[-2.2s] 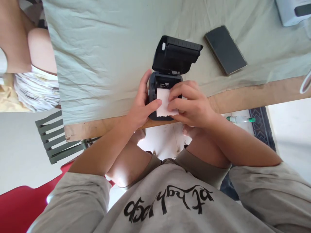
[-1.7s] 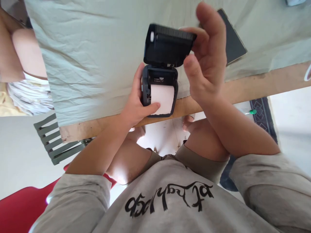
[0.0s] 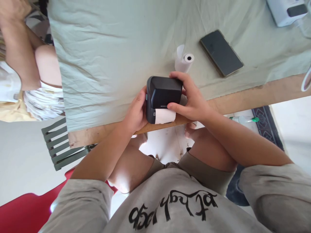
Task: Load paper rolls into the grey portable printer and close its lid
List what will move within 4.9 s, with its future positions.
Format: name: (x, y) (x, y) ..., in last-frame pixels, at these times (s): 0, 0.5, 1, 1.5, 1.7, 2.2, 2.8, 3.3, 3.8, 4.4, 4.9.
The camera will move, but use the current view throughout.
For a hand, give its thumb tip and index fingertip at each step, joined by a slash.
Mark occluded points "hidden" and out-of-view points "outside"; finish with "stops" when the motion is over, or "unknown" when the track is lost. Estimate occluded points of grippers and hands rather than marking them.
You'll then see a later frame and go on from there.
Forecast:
paper roll with wide black core: (165, 116) (161, 114) (161, 97) (162, 99) (162, 99) (232, 37) (217, 47) (205, 58) stops
paper roll with narrow core: (185, 63) (185, 63) (185, 63) (185, 63) (185, 63) (185, 63) (185, 63) (185, 63) (193, 56) (191, 85) (189, 82)
left hand: (145, 87)/(158, 87) (144, 87)/(155, 87) (148, 89)/(157, 88) (151, 90)/(158, 88) (150, 89)/(157, 89) (145, 88)/(156, 90) stops
right hand: (167, 108)/(169, 76) (168, 113)/(167, 74) (181, 64)/(196, 74) (170, 95)/(165, 92) (171, 98)/(164, 91) (225, 39)/(231, 37) (205, 54)/(210, 51) (195, 64)/(201, 38) (187, 66)/(190, 34) (183, 82)/(186, 77) (187, 73)/(185, 73)

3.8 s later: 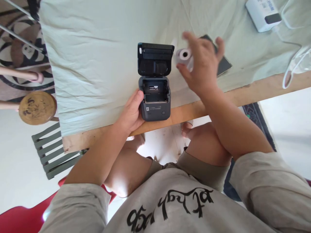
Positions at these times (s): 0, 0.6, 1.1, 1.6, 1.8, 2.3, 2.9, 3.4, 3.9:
paper roll with narrow core: (184, 59) (183, 85) (182, 82) (174, 88) (170, 91) (158, 89) (158, 91) (158, 100) (161, 104)
left hand: (142, 88)/(152, 90) (141, 88)/(154, 90) (142, 88)/(154, 90) (145, 90)/(153, 91) (145, 90)/(152, 91) (146, 89)/(153, 90) (147, 90)/(153, 90) (159, 102)/(140, 74) (162, 106)/(145, 76)
right hand: (180, 68)/(182, 39) (177, 83)/(179, 79) (180, 75)/(178, 75) unknown

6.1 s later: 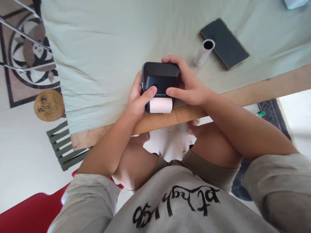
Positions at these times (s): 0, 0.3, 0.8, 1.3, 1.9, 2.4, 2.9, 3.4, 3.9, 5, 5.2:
paper roll with wide black core: (204, 52) (204, 52) (204, 52) (204, 52) (204, 52) (204, 52) (204, 52) (202, 52) (223, 33) (157, 89) (159, 90)
paper roll with narrow core: (161, 105) (160, 104) (161, 103) (160, 93) (159, 93) (209, 49) (185, 71) stops
left hand: (154, 85)/(153, 71) (136, 76)/(150, 74) (138, 73)/(150, 76) (140, 75)/(152, 72) (146, 80)/(153, 69) (141, 74)/(150, 72) (140, 74)/(150, 72) (140, 74)/(150, 72) (140, 75)/(150, 72) (156, 93)/(144, 65) (158, 93)/(144, 65)
right hand: (167, 94)/(162, 62) (165, 92)/(162, 61) (165, 91)/(162, 61) (169, 73)/(176, 53) (166, 88)/(162, 84) (207, 59)/(203, 57) (180, 81)/(181, 66) (195, 62)/(202, 36) (219, 45)/(233, 24) (160, 102)/(162, 97) (180, 75)/(182, 45)

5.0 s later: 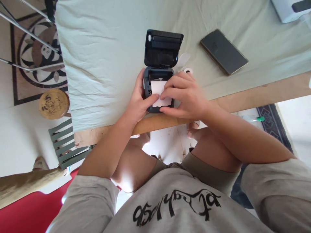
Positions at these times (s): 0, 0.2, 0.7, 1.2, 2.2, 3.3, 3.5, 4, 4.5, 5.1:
paper roll with wide black core: (160, 91) (162, 93) (163, 100) (161, 105) (164, 104) (161, 89) (163, 89) (162, 92) (232, 45) (204, 66)
left hand: (159, 95)/(148, 69) (161, 95)/(149, 69) (160, 94)/(150, 71) (156, 90)/(154, 78) (145, 82)/(154, 73) (144, 79)/(155, 80) (147, 81)/(156, 80) (149, 81)/(156, 83) (147, 79)/(156, 81) (146, 79)/(155, 81)
right hand: (163, 103)/(165, 99) (183, 79)/(185, 53) (173, 92)/(169, 90) (170, 97)/(164, 86) (171, 96)/(168, 88) (185, 65)/(198, 75) (173, 74)/(172, 77) (169, 91)/(162, 83) (221, 52)/(224, 46) (198, 74)/(202, 52)

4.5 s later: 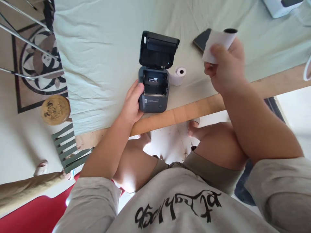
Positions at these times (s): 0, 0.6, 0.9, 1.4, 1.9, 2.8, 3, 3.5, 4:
grey portable printer: (154, 91) (155, 91) (155, 91) (152, 91) (147, 82) stops
paper roll with wide black core: (220, 44) (196, 65) (195, 68) stops
paper roll with narrow core: (178, 76) (178, 76) (179, 74) (183, 75) (178, 84) (156, 102) (159, 101) (166, 89) (174, 85)
left hand: (142, 81)/(151, 82) (141, 81)/(151, 82) (141, 81)/(150, 82) (141, 82)/(139, 73) (141, 89)/(134, 80) (157, 128)/(157, 94) (159, 134)/(156, 92) (152, 110)/(145, 88) (155, 111)/(158, 101)
right hand: (212, 50)/(214, 45) (192, 73)/(195, 51) (181, 82)/(176, 64) (177, 79)/(182, 67) (179, 72)/(176, 77) (157, 114)/(156, 102) (159, 109)/(157, 101) (167, 95)/(164, 88) (173, 89)/(168, 79)

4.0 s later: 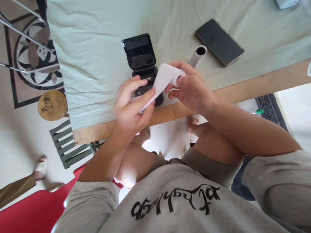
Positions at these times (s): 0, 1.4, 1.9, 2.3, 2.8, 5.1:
paper roll with narrow core: (174, 76) (158, 104) (157, 102) (156, 104) (161, 107) (114, 81)
left hand: (154, 104)/(156, 93) (164, 127)/(158, 87) (162, 132)/(155, 86) (163, 135)/(160, 89) (155, 129)/(169, 97) (94, 89)/(102, 83)
right hand: (173, 81)/(167, 70) (164, 102)/(163, 94) (165, 100)/(166, 93) (160, 107)/(162, 93) (162, 112)/(161, 104) unknown

